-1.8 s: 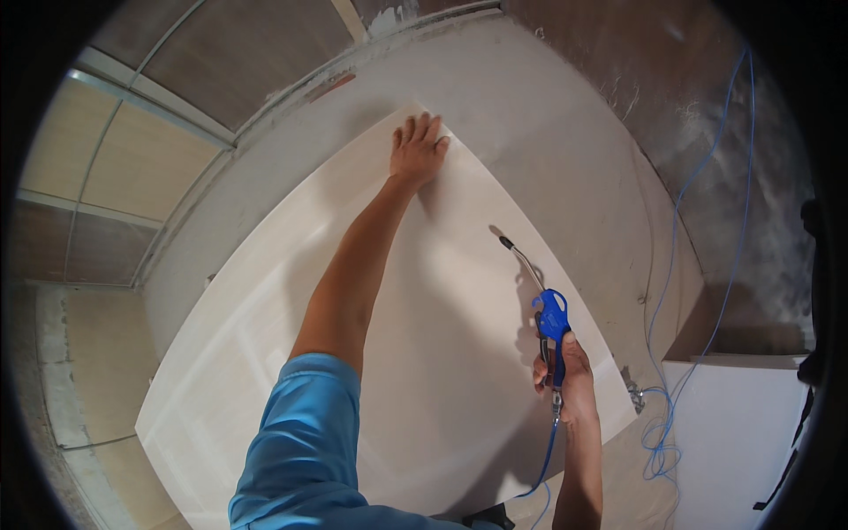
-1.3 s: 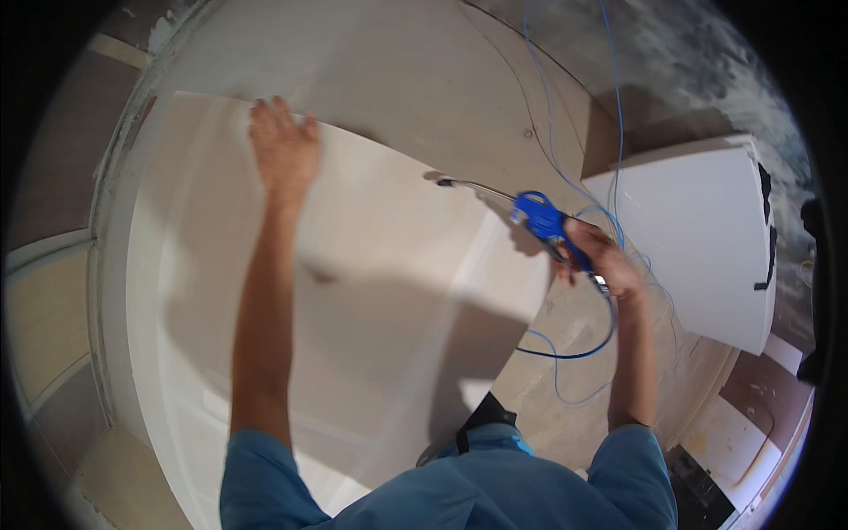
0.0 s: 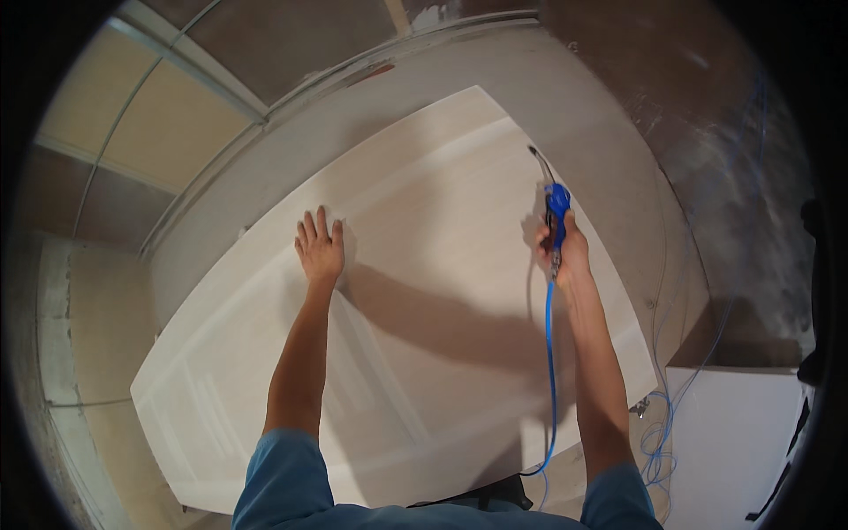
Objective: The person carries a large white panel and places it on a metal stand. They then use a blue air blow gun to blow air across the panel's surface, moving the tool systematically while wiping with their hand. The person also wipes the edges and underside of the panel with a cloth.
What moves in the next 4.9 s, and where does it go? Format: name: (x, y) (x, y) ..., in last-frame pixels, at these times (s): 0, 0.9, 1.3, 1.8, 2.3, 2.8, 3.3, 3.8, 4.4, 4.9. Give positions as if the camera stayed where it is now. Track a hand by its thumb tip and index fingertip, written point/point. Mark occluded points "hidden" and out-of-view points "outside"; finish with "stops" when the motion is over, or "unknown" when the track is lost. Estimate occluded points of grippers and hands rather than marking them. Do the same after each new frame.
blue air blow gun with hose: (558, 203) (564, 390) (473, 309) (477, 346) (555, 400) (469, 209) (500, 264) (519, 436) (464, 342) (366, 248)
left hand: (338, 225)/(318, 208) (423, 407)/(409, 377) (387, 327)/(370, 300) (372, 355)/(352, 326) (463, 380)/(461, 345) (320, 229)/(306, 211) (333, 274)/(317, 252) (408, 478)/(402, 451) (322, 398)/(307, 375) (225, 306)/(214, 295)
right hand: (569, 210)/(545, 218) (583, 396)/(582, 418) (488, 305)/(489, 330) (484, 328)/(501, 346) (567, 392)/(584, 410) (483, 211)/(466, 230) (518, 268)/(509, 293) (531, 432)/(537, 451) (479, 348)/(464, 364) (374, 247)/(355, 265)

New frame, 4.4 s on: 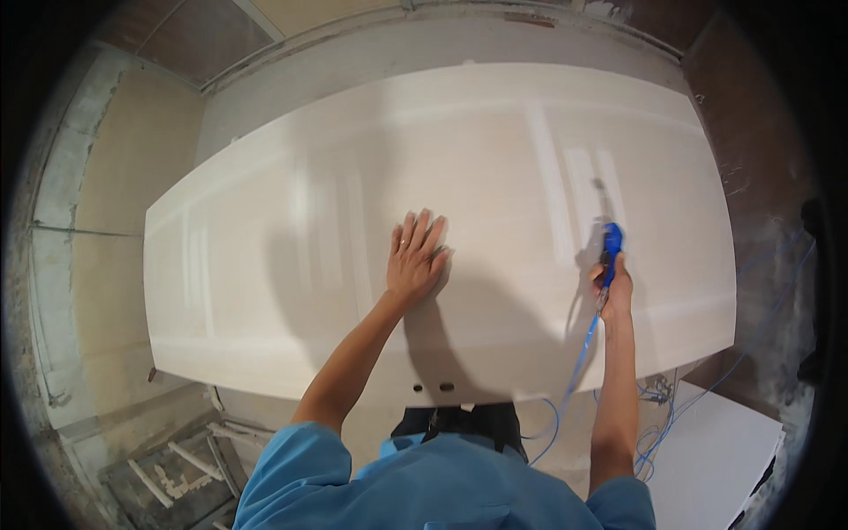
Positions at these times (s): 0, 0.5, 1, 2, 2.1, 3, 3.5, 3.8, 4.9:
blue air blow gun with hose: (611, 241) (553, 126) (474, 193) (408, 249) (397, 233) (372, 206) (380, 349) (343, 319) (254, 188)
left hand: (446, 251)/(438, 220) (338, 128)/(325, 116) (359, 180)/(345, 159) (332, 244)/(318, 220) (329, 219)/(316, 195) (296, 193)/(287, 172) (292, 345)/(288, 322) (253, 320)/(243, 300) (214, 201)/(208, 188)
right hand: (621, 252)/(603, 261) (559, 129)/(535, 135) (487, 185)/(495, 211) (421, 250)/(425, 275) (412, 230)/(418, 255) (384, 199)/(388, 225) (390, 338)/(400, 356) (352, 323)/(357, 339) (258, 184)/(262, 202)

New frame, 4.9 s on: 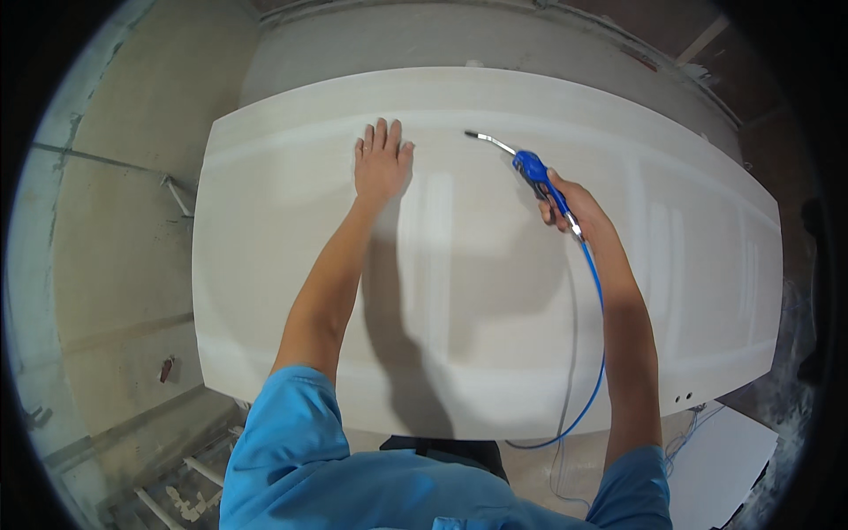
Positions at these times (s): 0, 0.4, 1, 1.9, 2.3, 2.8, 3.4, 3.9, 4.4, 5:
blue air blow gun with hose: (533, 168) (540, 325) (482, 288) (448, 172) (460, 325) (409, 370) (412, 234) (316, 124) (288, 250) (505, 432)
left hand: (409, 146)/(394, 122) (431, 296)/(421, 263) (359, 297)/(347, 266) (370, 167)/(368, 142) (371, 297)/(370, 267) (279, 355)/(266, 331) (249, 271)/(238, 248) (248, 252)/(240, 231) (236, 280)/(228, 262) (319, 354)/(305, 327)
right hand: (546, 168)/(545, 194) (558, 322)/(559, 344) (498, 289)/(497, 311) (460, 175)/(463, 201) (474, 334)/(474, 355) (416, 381)/(411, 394) (422, 241)/(401, 253) (321, 125)/(306, 141) (294, 243)/(306, 265) (517, 441)/(511, 451)

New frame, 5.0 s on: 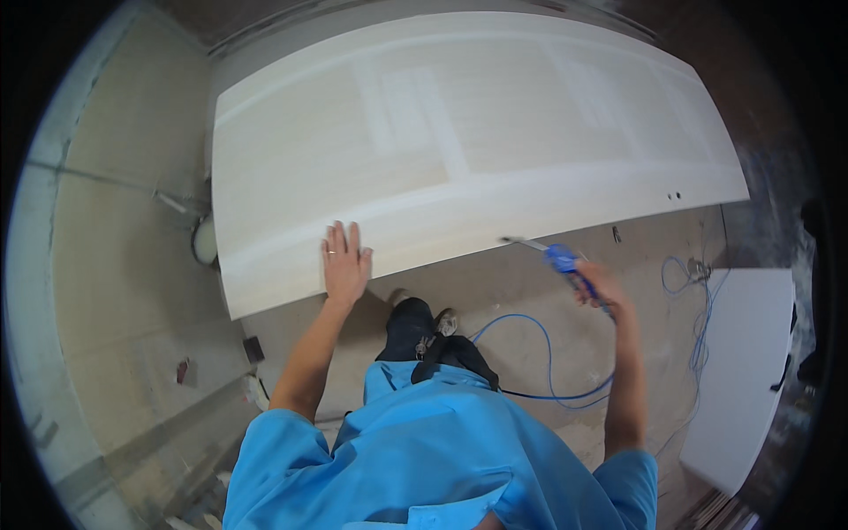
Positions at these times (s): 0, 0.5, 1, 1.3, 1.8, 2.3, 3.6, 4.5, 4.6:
blue air blow gun with hose: (563, 260) (649, 237) (688, 240) (700, 238) (701, 222) (705, 223) (719, 254) (681, 265) (680, 265)
left hand: (368, 251)/(352, 225) (526, 221)/(535, 195) (625, 222)/(635, 203) (636, 227)/(643, 207) (609, 252)/(607, 223) (568, 236)/(561, 211) (663, 209)/(673, 196) (652, 212)/(662, 201) (652, 212)/(663, 200)
right hand: (578, 260)/(576, 281) (656, 242)/(649, 256) (698, 245)/(695, 263) (708, 240)/(706, 254) (710, 224)/(709, 235) (714, 227)/(709, 236) (725, 260)/(719, 271) (683, 273)/(671, 285) (682, 274)/(670, 285)

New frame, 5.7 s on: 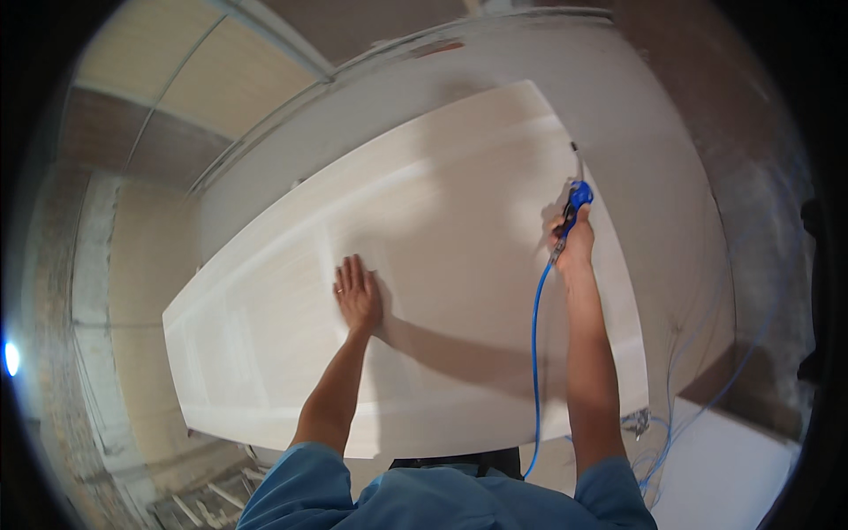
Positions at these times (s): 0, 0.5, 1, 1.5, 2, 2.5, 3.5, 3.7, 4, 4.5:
blue air blow gun with hose: (578, 197) (139, 425) (131, 513) outside (125, 525) outside outside outside outside outside
left hand: (365, 272)/(349, 255) (130, 408)/(127, 397) (128, 508)/(125, 504) outside outside outside outside outside outside outside
right hand: (581, 203)/(560, 213) (138, 427)/(145, 435) (128, 513)/(132, 517) outside (124, 524)/(124, 525) outside outside outside outside outside

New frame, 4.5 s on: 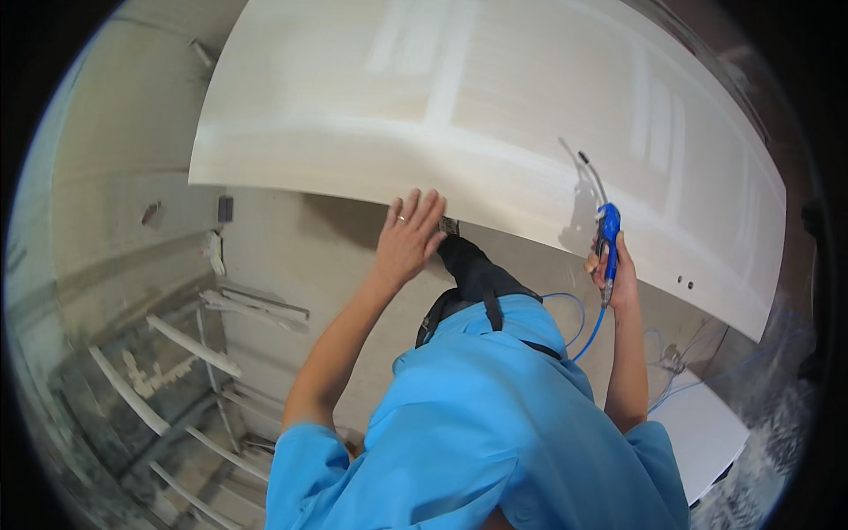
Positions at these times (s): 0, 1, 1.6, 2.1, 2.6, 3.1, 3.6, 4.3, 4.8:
blue air blow gun with hose: (610, 224) (494, 150) (467, 162) (445, 175) (451, 143) (378, 122) (314, 149) (294, 374) (390, 360)
left hand: (442, 238)/(440, 200) (447, 109)/(480, 100) (471, 96)/(494, 98) (512, 103)/(532, 108) (458, 92)/(481, 84) (359, 90)/(383, 77) (351, 75)/(374, 64) (250, 301)/(258, 301) (354, 331)/(346, 328)
right hand: (619, 232)/(592, 240) (509, 157)/(471, 159) (467, 162)/(449, 160) (444, 176)/(430, 169) (443, 142)/(432, 142) (372, 120)/(368, 149) (299, 146)/(305, 176) (282, 370)/(298, 346) (314, 308)/(316, 287)

